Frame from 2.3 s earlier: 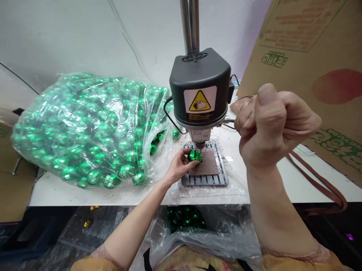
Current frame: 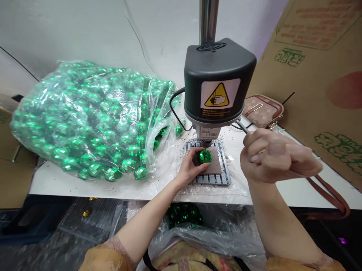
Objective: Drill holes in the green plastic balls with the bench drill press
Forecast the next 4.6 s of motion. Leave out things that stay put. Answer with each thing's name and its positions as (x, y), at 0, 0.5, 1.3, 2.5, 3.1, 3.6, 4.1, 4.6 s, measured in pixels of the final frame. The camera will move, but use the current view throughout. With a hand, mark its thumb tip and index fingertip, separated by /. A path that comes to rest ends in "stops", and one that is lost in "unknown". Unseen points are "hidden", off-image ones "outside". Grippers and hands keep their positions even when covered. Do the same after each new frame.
drill press feed lever: (243, 128) (243, 118) (244, 118) (247, 118) (247, 118) (244, 124) (244, 126) (243, 128)
shiny green plastic ball: hidden hidden hidden (198, 153) (204, 156) stops
left hand: (210, 164)/(203, 150) (207, 166)/(197, 155) unknown
right hand: (261, 141)/(264, 160) (284, 67)/(269, 121) (289, 73)/(268, 128) (294, 79)/(261, 128) (289, 83)/(261, 131) (273, 119)/(259, 147) (264, 133)/(265, 156) (258, 146)/(260, 164)

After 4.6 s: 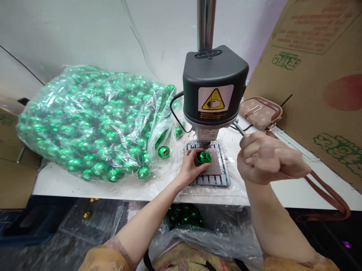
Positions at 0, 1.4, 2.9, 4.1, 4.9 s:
drill press feed lever: (240, 130) (240, 120) (241, 120) (240, 127) (240, 129)
shiny green plastic ball: (164, 152) (167, 149) (205, 156) stops
left hand: (210, 164)/(203, 152) (169, 151)/(169, 146) (209, 163)/(200, 150) (211, 166)/(202, 153) (210, 165)/(202, 152)
right hand: (253, 147)/(257, 165) (276, 69)/(262, 117) (281, 76)/(261, 124) (261, 125)/(260, 152) (257, 146)/(256, 163)

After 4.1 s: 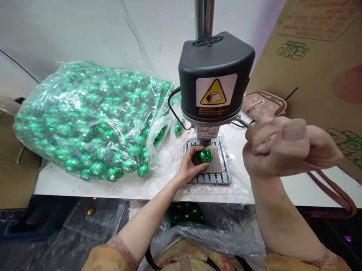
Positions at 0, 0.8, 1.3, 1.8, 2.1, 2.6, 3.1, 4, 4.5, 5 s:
shiny green plastic ball: (206, 155) (206, 155) (204, 156) (196, 224) hidden hidden hidden hidden hidden hidden
shiny green plastic ball: hidden hidden hidden hidden hidden (179, 146) (193, 150) (205, 156) stops
left hand: (211, 163)/(202, 150) (211, 163)/(203, 150) (210, 161)/(201, 150) (193, 201)/(196, 190) (158, 139)/(164, 131) (180, 147)/(177, 139) (193, 146)/(190, 142) (209, 161)/(202, 149) stops
right hand: (267, 121)/(265, 150) (263, 144)/(261, 162) (282, 70)/(269, 122) (284, 50)/(268, 110) (299, 48)/(268, 110) (300, 49)/(269, 115) (293, 59)/(269, 118) (291, 58)/(264, 118) (280, 94)/(262, 138) (266, 124)/(266, 148)

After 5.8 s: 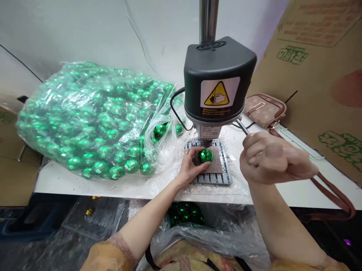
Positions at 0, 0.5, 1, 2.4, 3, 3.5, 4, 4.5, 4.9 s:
drill press feed lever: (243, 128) (245, 116) (244, 117) (245, 117) (244, 119) (243, 124) (242, 126) (244, 115) (243, 116)
shiny green plastic ball: (206, 156) (203, 212) hidden hidden hidden hidden hidden hidden hidden
shiny green plastic ball: hidden hidden hidden (204, 154) (206, 156) (206, 156) (206, 156) (203, 210) hidden
left hand: (210, 163)/(203, 151) (212, 225)/(204, 205) (163, 135)/(169, 130) (209, 160)/(202, 147) (212, 163)/(203, 150) (212, 163)/(203, 150) (213, 163)/(202, 151) (213, 230)/(204, 200) (171, 127)/(168, 128)
right hand: (265, 140)/(269, 162) (287, 60)/(270, 114) (295, 64)/(267, 114) (298, 72)/(261, 123) (279, 92)/(266, 139) (259, 129)/(267, 155) (265, 136)/(269, 161) (289, 60)/(270, 118) (294, 65)/(267, 117)

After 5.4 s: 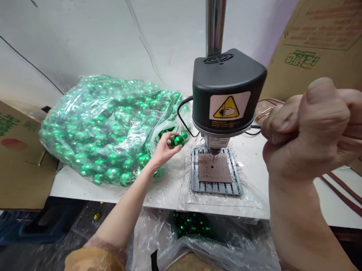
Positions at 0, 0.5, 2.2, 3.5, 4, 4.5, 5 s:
shiny green plastic ball: (178, 141) (200, 154) (214, 163) (209, 172) hidden hidden hidden
shiny green plastic ball: hidden hidden hidden hidden hidden (171, 135) (199, 158)
left hand: (183, 145)/(176, 136) (203, 152)/(194, 148) (220, 171)/(210, 158) (220, 180)/(207, 168) (175, 143)/(178, 142) (175, 138)/(176, 133) (200, 153)/(197, 150)

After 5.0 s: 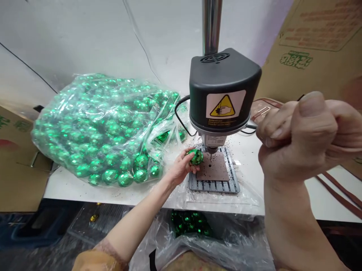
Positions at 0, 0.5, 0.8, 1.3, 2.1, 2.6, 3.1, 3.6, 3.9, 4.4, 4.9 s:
shiny green plastic ball: (196, 157) (204, 159) (206, 160) (210, 162) (211, 162) (210, 162) (209, 181) hidden hidden hidden hidden
left hand: (197, 152)/(195, 149) (210, 161)/(203, 152) (213, 163)/(205, 154) (216, 168)/(209, 156) (216, 168)/(209, 157) (216, 167)/(209, 157) (218, 188)/(208, 175) (172, 142)/(173, 144) (165, 133)/(164, 136) (177, 153)/(183, 148) (182, 148)/(181, 143)
right hand: (304, 99)/(271, 141) (302, 99)/(272, 140) (299, 99)/(272, 142) (295, 107)/(273, 146) (274, 145)/(280, 167) (265, 160)/(271, 174) (294, 85)/(269, 134) (296, 88)/(279, 139) (302, 90)/(277, 140) (302, 92)/(276, 141) (305, 95)/(272, 140)

